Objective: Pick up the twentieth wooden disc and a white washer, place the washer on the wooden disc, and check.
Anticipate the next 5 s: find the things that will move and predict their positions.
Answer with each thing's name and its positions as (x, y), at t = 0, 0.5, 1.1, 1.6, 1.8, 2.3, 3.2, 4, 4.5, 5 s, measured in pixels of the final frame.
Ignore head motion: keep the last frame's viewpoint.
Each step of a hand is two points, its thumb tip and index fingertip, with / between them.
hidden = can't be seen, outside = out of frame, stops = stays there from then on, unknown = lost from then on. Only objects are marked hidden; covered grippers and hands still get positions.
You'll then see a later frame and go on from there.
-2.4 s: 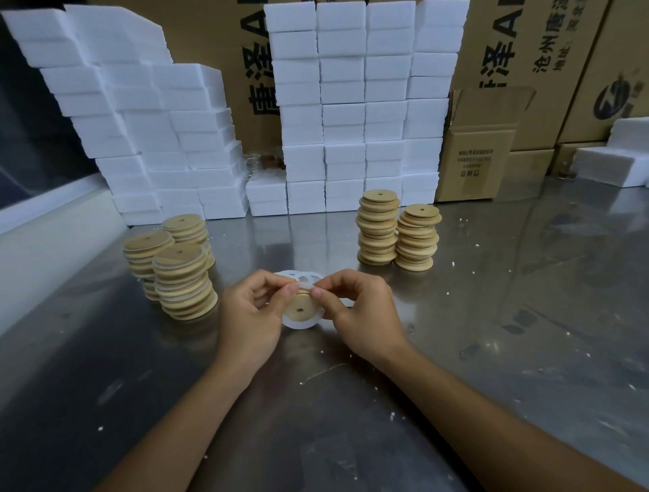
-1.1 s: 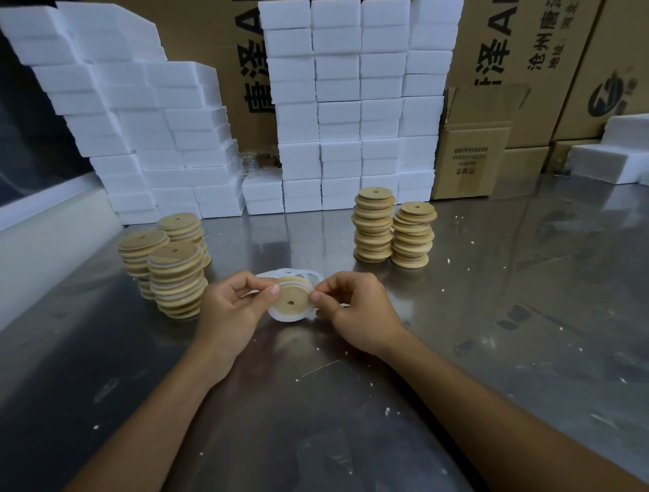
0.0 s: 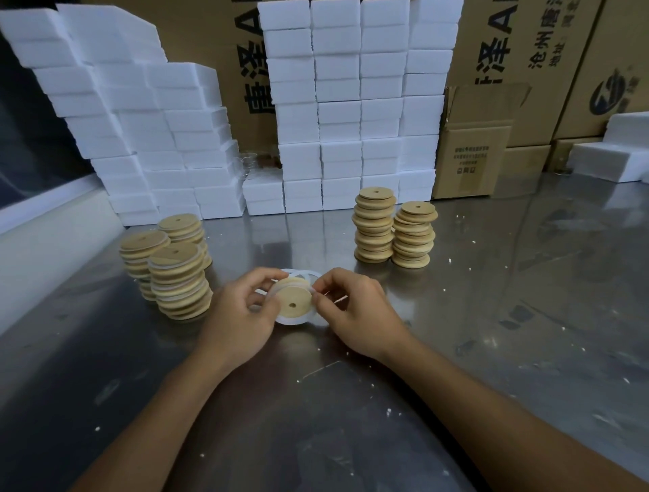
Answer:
wooden disc with center hole: (292, 299) (283, 303) (283, 291) (292, 293) (292, 293) (293, 289) (294, 287) (292, 283) (292, 283) (298, 288)
white ring washer: (293, 304) (283, 307) (283, 295) (292, 297) (292, 297) (294, 293) (294, 289) (292, 285) (293, 285) (298, 289)
left hand: (278, 294)/(292, 277) (290, 295)/(293, 283) (285, 284)/(281, 272) (285, 294)/(284, 278) (287, 294)/(283, 278) (283, 288)/(280, 273) (280, 287)/(280, 274) (282, 286)/(280, 276) (280, 283)/(286, 277) (298, 297)/(296, 281)
right hand: (314, 293)/(312, 294) (305, 302)/(308, 303) (305, 294)/(309, 298) (313, 290)/(314, 290) (312, 295)/(315, 293) (315, 292)/(320, 295) (320, 293)/(323, 300) (311, 295)/(316, 305) (310, 293)/(313, 304) (320, 282)/(320, 289)

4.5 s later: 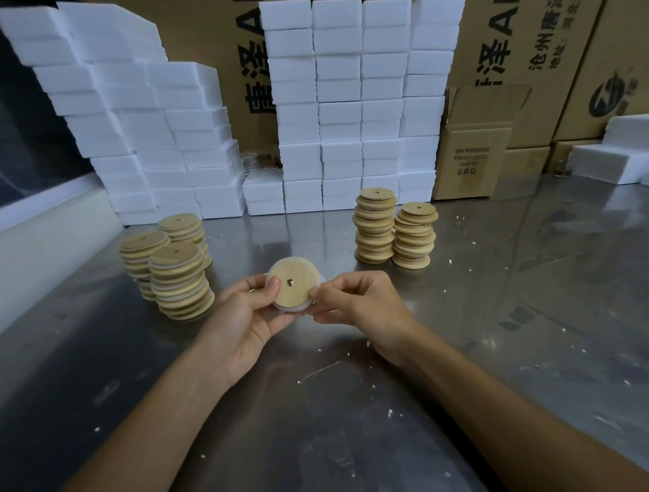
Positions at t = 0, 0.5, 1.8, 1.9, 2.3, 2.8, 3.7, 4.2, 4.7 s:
wooden disc with center hole: (293, 283) (299, 288) (305, 296) (300, 299) (298, 289) (303, 279) (305, 275) (255, 247) (164, 246)
white ring washer: (294, 285) (299, 289) (303, 297) (299, 300) (297, 292) (302, 282) (305, 278) (254, 249) (164, 249)
left hand: (281, 284)/(286, 277) (299, 297)/(297, 282) (308, 307)/(311, 286) (309, 301)/(313, 286) (300, 281)/(297, 262) (298, 282)/(301, 262) (303, 294)/(298, 256) (271, 271)/(240, 228) (179, 250)/(146, 234)
right hand: (311, 294)/(314, 305) (321, 283)/(321, 289) (316, 278)/(323, 284) (313, 285)/(318, 281) (296, 321)/(304, 264) (306, 283)/(310, 269) (307, 287)/(314, 255) (313, 275)/(318, 251) (327, 270)/(322, 273)

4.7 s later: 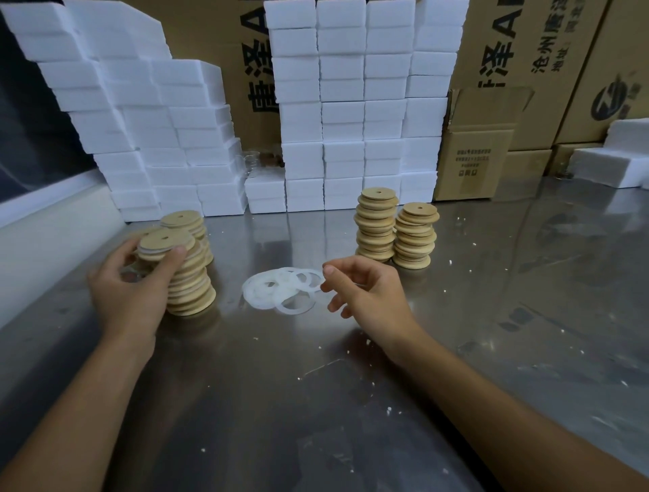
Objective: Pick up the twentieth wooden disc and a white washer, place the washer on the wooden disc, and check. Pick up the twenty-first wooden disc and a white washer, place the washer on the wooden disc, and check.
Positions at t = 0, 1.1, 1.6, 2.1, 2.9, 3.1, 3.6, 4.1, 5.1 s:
wooden disc with center hole: (419, 211) (419, 211) (414, 210) (412, 210) (429, 222) (411, 232) (347, 267) (313, 289) (316, 278)
white ring washer: hidden hidden (262, 294) (264, 296) (268, 287) (268, 275) (300, 287) (312, 295) (313, 278)
white ring washer: hidden hidden hidden hidden hidden (271, 287) (303, 294) (324, 331) (336, 345)
left hand: (182, 246)/(149, 230) (271, 307)/(267, 288) (264, 296)/(265, 301) (263, 297)/(265, 301) (248, 278)/(254, 276) (249, 274)/(257, 268) (297, 285)/(304, 287) (298, 275)/(298, 279) (306, 272)/(301, 258)
right hand: (328, 268)/(323, 271) (403, 220)/(434, 201) (405, 215)/(425, 213) (400, 217)/(417, 212) (411, 234)/(421, 228) (395, 247)/(401, 238) (351, 273)/(333, 269) (320, 272)/(311, 278) (325, 260)/(315, 256)

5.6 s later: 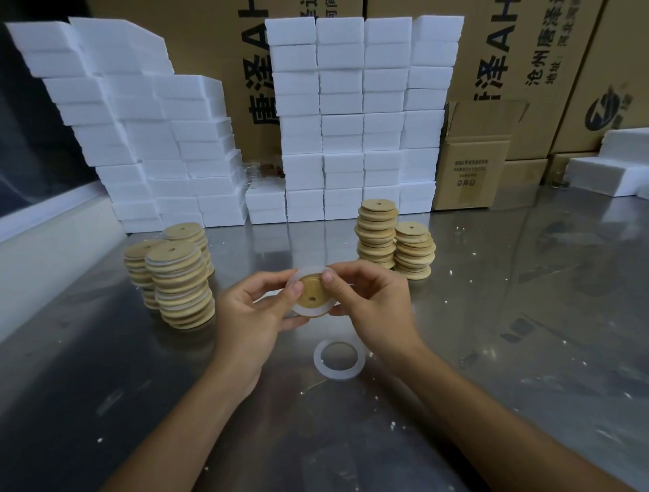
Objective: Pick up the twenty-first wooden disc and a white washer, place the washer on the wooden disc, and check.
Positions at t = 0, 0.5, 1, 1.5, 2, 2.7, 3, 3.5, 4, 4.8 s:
white ring washer: (311, 291) (307, 301) (308, 298) (308, 294) (310, 300) (306, 294) (306, 291) (306, 306) (303, 299) (304, 296)
left hand: (300, 286)/(299, 276) (289, 286)/(291, 287) (287, 282)/(286, 284) (288, 278)/(289, 282) (289, 284)/(289, 289) (284, 287)/(284, 290) (283, 289)/(283, 291) (297, 293)/(298, 287) (290, 289)/(287, 280) (286, 289)/(283, 294)
right hand: (326, 275)/(324, 271) (322, 286)/(321, 286) (326, 280)/(324, 282) (329, 278)/(325, 281) (329, 282)/(329, 284) (332, 288)/(329, 292) (329, 286)/(330, 290) (326, 294)/(323, 293) (327, 294)/(328, 292) (328, 302)/(330, 302)

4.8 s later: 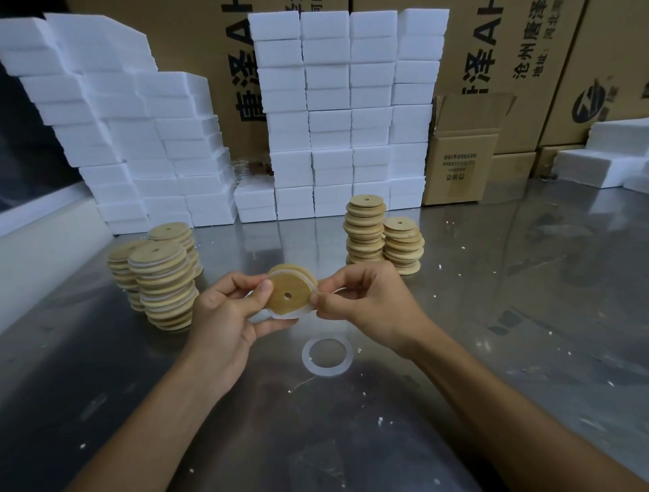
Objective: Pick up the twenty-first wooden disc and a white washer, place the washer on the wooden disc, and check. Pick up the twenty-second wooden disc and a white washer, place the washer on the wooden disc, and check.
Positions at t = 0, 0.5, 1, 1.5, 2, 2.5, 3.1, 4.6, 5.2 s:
wooden disc with center hole: (290, 290) (292, 289) (285, 280) (292, 287) (286, 300) (289, 308) (285, 298) (294, 289) (241, 310)
white ring washer: (290, 294) (292, 292) (284, 282) (292, 290) (285, 302) (288, 310) (285, 299) (293, 289) (242, 313)
left hand: (271, 288)/(268, 292) (277, 287)/(274, 291) (265, 280)/(261, 286) (279, 285)/(266, 288) (281, 292)/(281, 284) (280, 297)/(279, 287) (274, 289)/(272, 281) (309, 304)/(286, 274) (265, 328)/(225, 305)
right hand: (314, 299)/(317, 299) (318, 303)/(320, 304) (309, 283)/(310, 293) (318, 291)/(319, 293) (312, 290)/(312, 294) (315, 303)/(313, 303) (312, 298)/(315, 303) (310, 290)/(323, 290) (334, 273)/(340, 285)

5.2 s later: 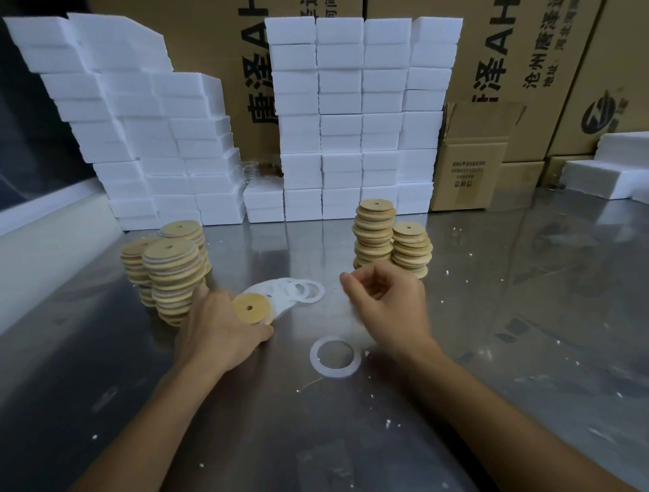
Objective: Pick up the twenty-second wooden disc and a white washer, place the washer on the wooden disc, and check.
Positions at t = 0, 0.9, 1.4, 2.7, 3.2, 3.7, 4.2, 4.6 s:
wooden disc with center hole: (251, 308) (226, 306) (214, 310) stops
white ring washer: (253, 311) (227, 309) (213, 314) stops
white ring washer: (336, 357) (336, 357) (336, 357) (308, 310) (306, 312) (305, 308) (306, 313) (306, 316)
wooden disc with center hole: (410, 230) (410, 230) (406, 240) (311, 307) (302, 313) (301, 307) (303, 314) (304, 315)
left hand: (273, 328)/(235, 304) (223, 322)/(208, 313) (315, 320)/(312, 315) (292, 298)/(294, 292) (299, 301)/(295, 289) (298, 291)/(300, 283) (295, 296)/(293, 298) (291, 298)/(293, 300)
right hand: (344, 276)/(350, 287) (397, 250)/(424, 220) (411, 254)/(414, 236) (324, 288)/(318, 304) (315, 295)/(314, 307) (321, 294)/(318, 292) (324, 294)/(323, 298) (324, 299)/(324, 303)

